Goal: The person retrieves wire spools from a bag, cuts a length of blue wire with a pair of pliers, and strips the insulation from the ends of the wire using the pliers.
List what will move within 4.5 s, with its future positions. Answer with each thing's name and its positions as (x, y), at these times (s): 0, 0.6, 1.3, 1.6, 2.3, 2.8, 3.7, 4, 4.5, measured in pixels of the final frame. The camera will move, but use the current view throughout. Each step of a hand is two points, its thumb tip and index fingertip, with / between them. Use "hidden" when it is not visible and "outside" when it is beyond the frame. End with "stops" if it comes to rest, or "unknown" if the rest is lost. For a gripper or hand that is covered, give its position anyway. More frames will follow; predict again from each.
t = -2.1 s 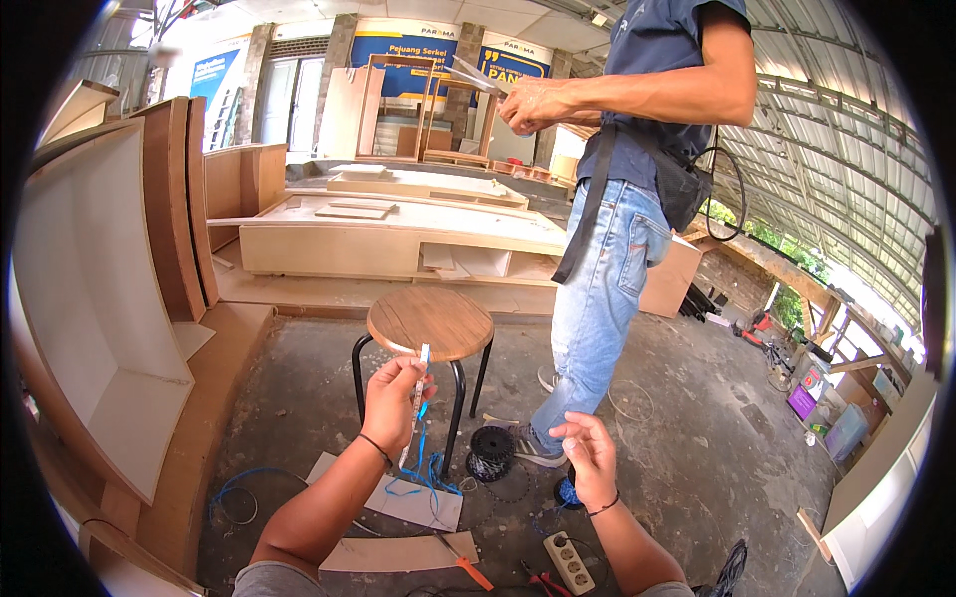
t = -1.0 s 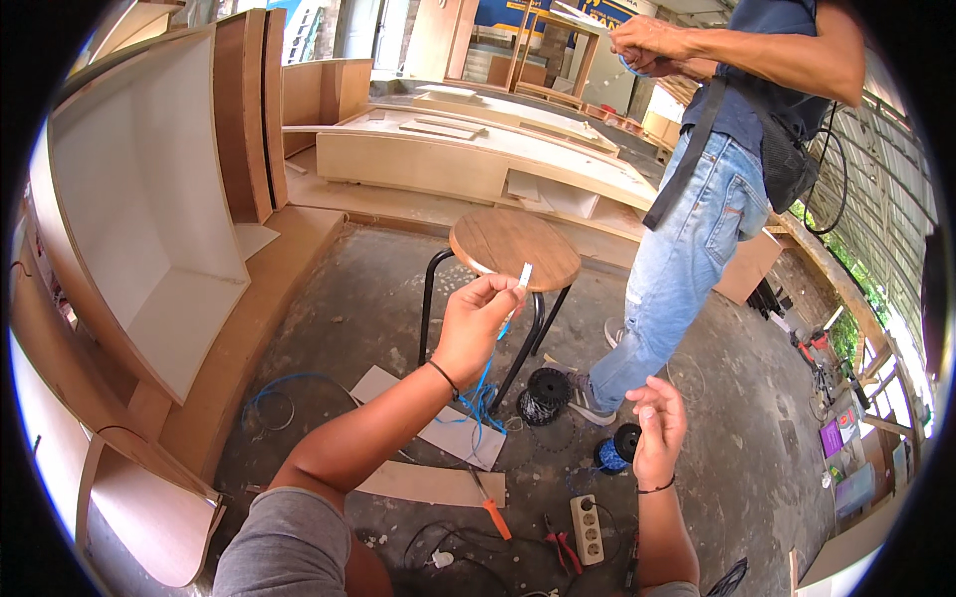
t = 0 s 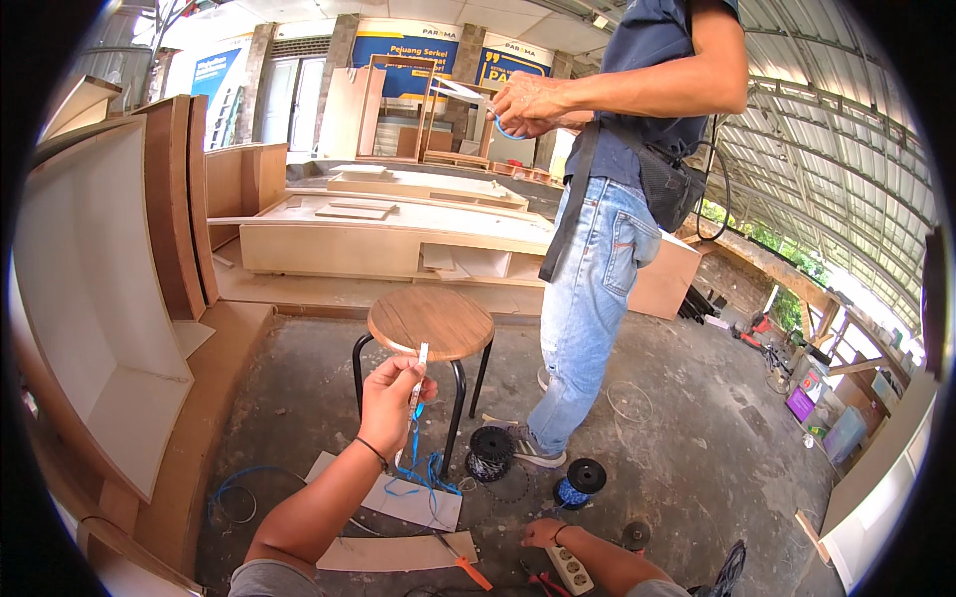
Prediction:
left hand: (418, 365)/(419, 368) (414, 363)/(413, 367) (415, 360)/(418, 364) (420, 366)/(423, 370) (422, 368)/(430, 373) (426, 372)/(431, 376) stops

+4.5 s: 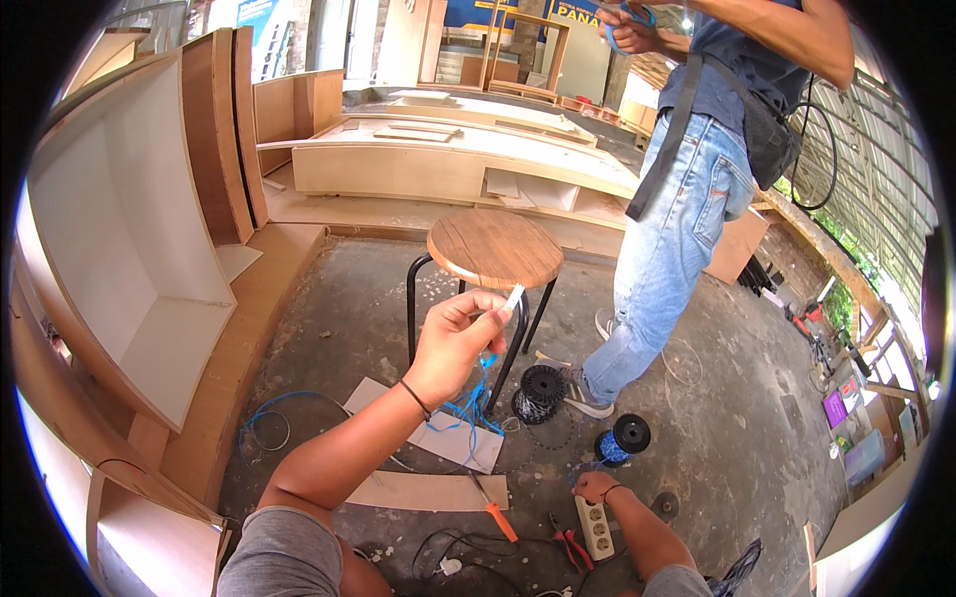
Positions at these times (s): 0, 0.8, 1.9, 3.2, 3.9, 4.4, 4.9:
white LED strip with long blue wires: (485, 364) (477, 366) (364, 439) (356, 422) (353, 430) stops
red-handled pliers: (569, 543) (569, 543) (569, 543) (569, 543) (569, 543) (563, 539) (586, 521)
orange-handled soldering iron: (496, 512) (496, 512) (512, 500) hidden (510, 508) stops
short blue wire piece: hidden hidden (374, 475) hidden (481, 482) (459, 464) (459, 444)
left hand: (504, 312)/(508, 317) (494, 315)/(500, 317) (341, 439)/(340, 438) (337, 432)/(336, 431) (480, 487)/(480, 480) (457, 447)/(467, 453) (448, 438)/(464, 436)
right hand: (572, 492)/(578, 490) (574, 494)/(579, 491) (518, 515)/(523, 509) (434, 478)/(428, 476) (504, 476)/(503, 474) (564, 552)/(574, 533) (580, 528)/(583, 520)

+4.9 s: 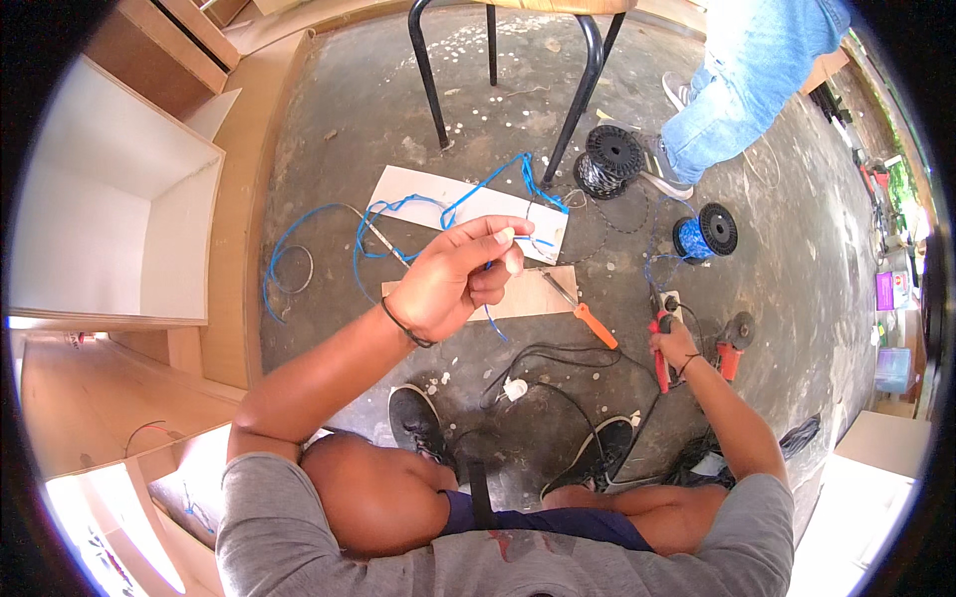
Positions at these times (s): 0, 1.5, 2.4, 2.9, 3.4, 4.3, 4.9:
red-handled pliers: (660, 328) (590, 252) (577, 251) (576, 249) (575, 257) (570, 252) (579, 232)
short blue wire piece: (517, 239) (525, 230) (551, 221) (555, 219) (538, 233) (535, 236) (520, 227)
left hand: (502, 238)/(526, 231) (523, 241)/(524, 230) (540, 231)/(539, 230) (539, 231)/(538, 230) (555, 254)/(528, 246) (555, 252)/(514, 256) (538, 229)/(493, 249)
right hand: (653, 338)/(656, 326) (574, 285)/(562, 257) (571, 284)/(555, 227) (567, 274)/(559, 221) (573, 278)/(567, 234) (569, 281)/(562, 233) (569, 263)/(570, 218)

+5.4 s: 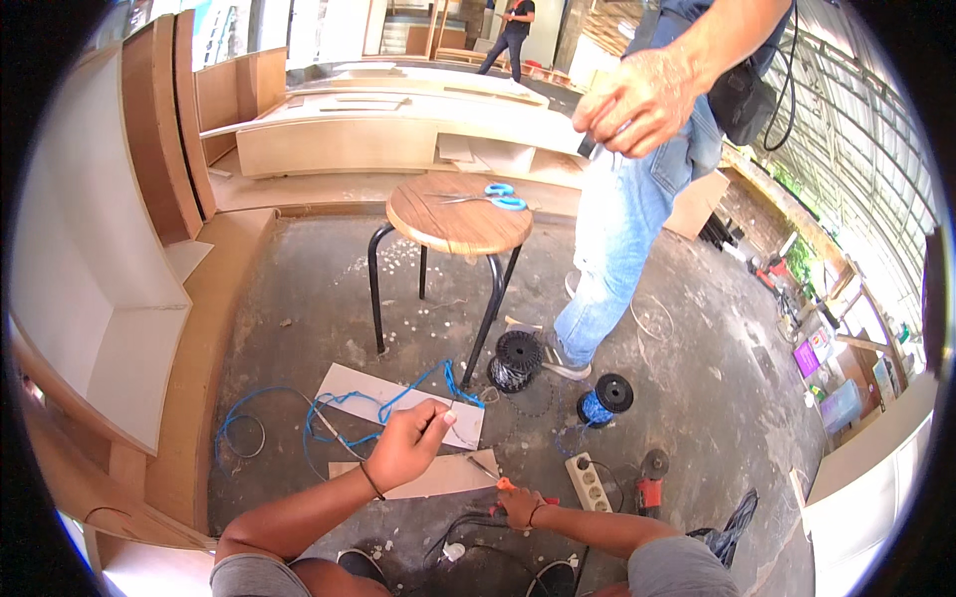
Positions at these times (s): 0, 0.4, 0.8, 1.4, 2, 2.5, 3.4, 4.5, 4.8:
short blue wire piece: (447, 410) (454, 424) (457, 425) (445, 417) (433, 389) (430, 390) (447, 399) (456, 412) (452, 408)
short black wire piece: hidden hidden hidden hidden hidden (519, 378) (463, 397) (468, 411) (468, 407)
left hand: (444, 418)/(442, 427) (455, 432)/(454, 442) (459, 431)/(459, 444) (437, 419)/(435, 422) (432, 396)/(436, 399) (429, 386)/(436, 388) (446, 403)/(448, 402) (453, 420)/(452, 419) (449, 415)/(449, 414)
right hand: (500, 510)/(499, 496) (477, 432)/(469, 415) (477, 432)/(473, 423) (584, 320)/(586, 310) (680, 196)/(679, 189) (532, 365)/(520, 364) (476, 398)/(475, 384) (473, 418)/(480, 416) (477, 407)/(477, 401)

